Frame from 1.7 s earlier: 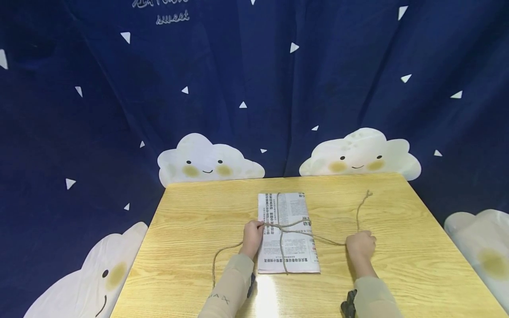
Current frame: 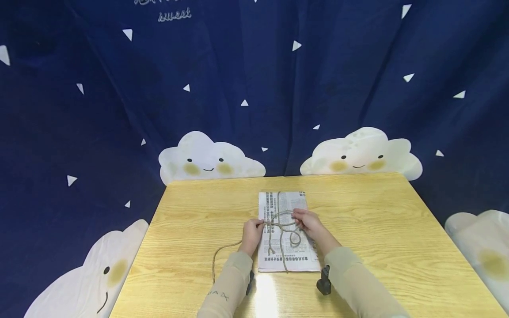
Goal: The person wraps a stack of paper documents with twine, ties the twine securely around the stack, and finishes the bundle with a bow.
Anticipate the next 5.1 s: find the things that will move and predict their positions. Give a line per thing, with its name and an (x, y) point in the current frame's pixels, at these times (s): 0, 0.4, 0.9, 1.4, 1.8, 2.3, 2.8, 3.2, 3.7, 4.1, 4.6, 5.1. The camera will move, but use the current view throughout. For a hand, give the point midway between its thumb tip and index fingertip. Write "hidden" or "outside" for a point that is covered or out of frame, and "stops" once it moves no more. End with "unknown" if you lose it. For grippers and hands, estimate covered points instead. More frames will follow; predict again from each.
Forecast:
left hand: (267, 223) (267, 223) (257, 230) (231, 246) (223, 253) (240, 227) (255, 210) (261, 213) (262, 214) (273, 219) (273, 228) (269, 233)
right hand: (297, 211) (301, 212) (294, 229) (304, 223) (304, 224) (304, 225) (304, 227) (304, 227) (304, 227) (302, 227) (302, 230) (304, 224)

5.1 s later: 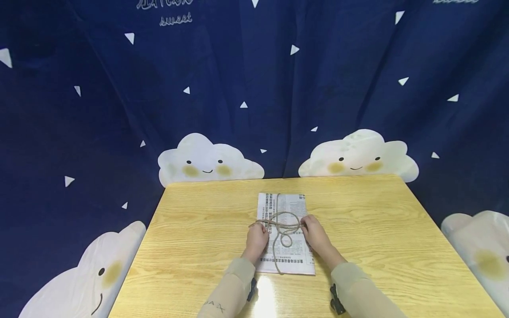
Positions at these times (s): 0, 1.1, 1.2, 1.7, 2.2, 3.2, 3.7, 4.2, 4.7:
left hand: (268, 234) (240, 225) (235, 224) (220, 226) (222, 229) (267, 228) (255, 223) (243, 223) (235, 226)
right hand: (302, 224) (344, 216) (350, 217) (363, 225) (356, 231) (297, 239) (309, 227) (318, 226) (326, 231)

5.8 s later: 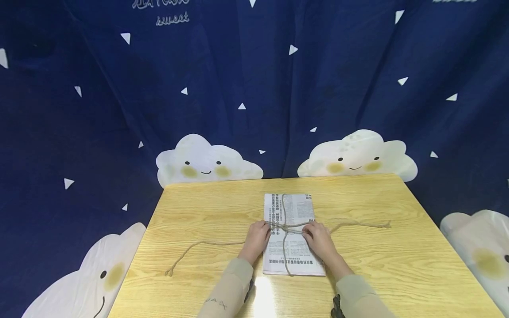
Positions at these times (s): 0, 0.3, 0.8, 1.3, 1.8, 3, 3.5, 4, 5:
stack of newspapers: (291, 233) (291, 233) (289, 234) (284, 236) stops
brown twine: (286, 229) (285, 229) (283, 229) (279, 229) stops
left hand: (273, 229) (271, 229) (267, 228) (260, 229) (256, 231) (243, 229) (263, 213) (274, 220) (280, 226)

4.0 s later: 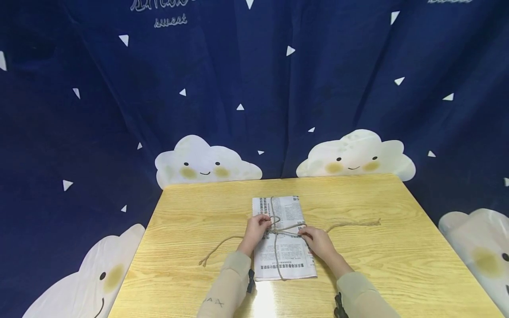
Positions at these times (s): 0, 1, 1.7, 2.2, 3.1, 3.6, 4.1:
right hand: (302, 235) (302, 235) (325, 225) (337, 222) (305, 209) (292, 219) (310, 225)

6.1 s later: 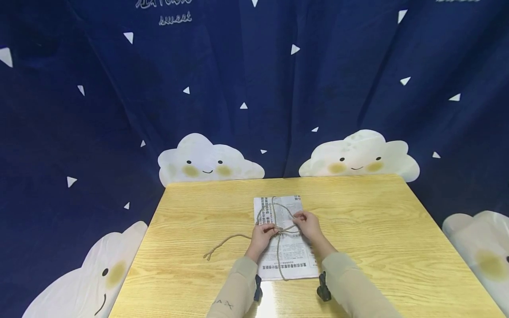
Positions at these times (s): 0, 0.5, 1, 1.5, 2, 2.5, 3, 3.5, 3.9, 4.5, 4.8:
left hand: (280, 228) (281, 228) (281, 228) (280, 229) (281, 227) (282, 227) (283, 227) (274, 224) (246, 226) (243, 213) (248, 204)

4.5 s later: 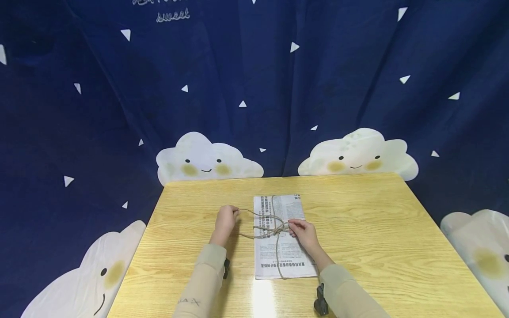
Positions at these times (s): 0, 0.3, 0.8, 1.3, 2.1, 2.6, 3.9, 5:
left hand: (242, 212) (247, 203) (259, 213) (267, 224) (270, 238) (276, 238) (263, 229) (277, 236)

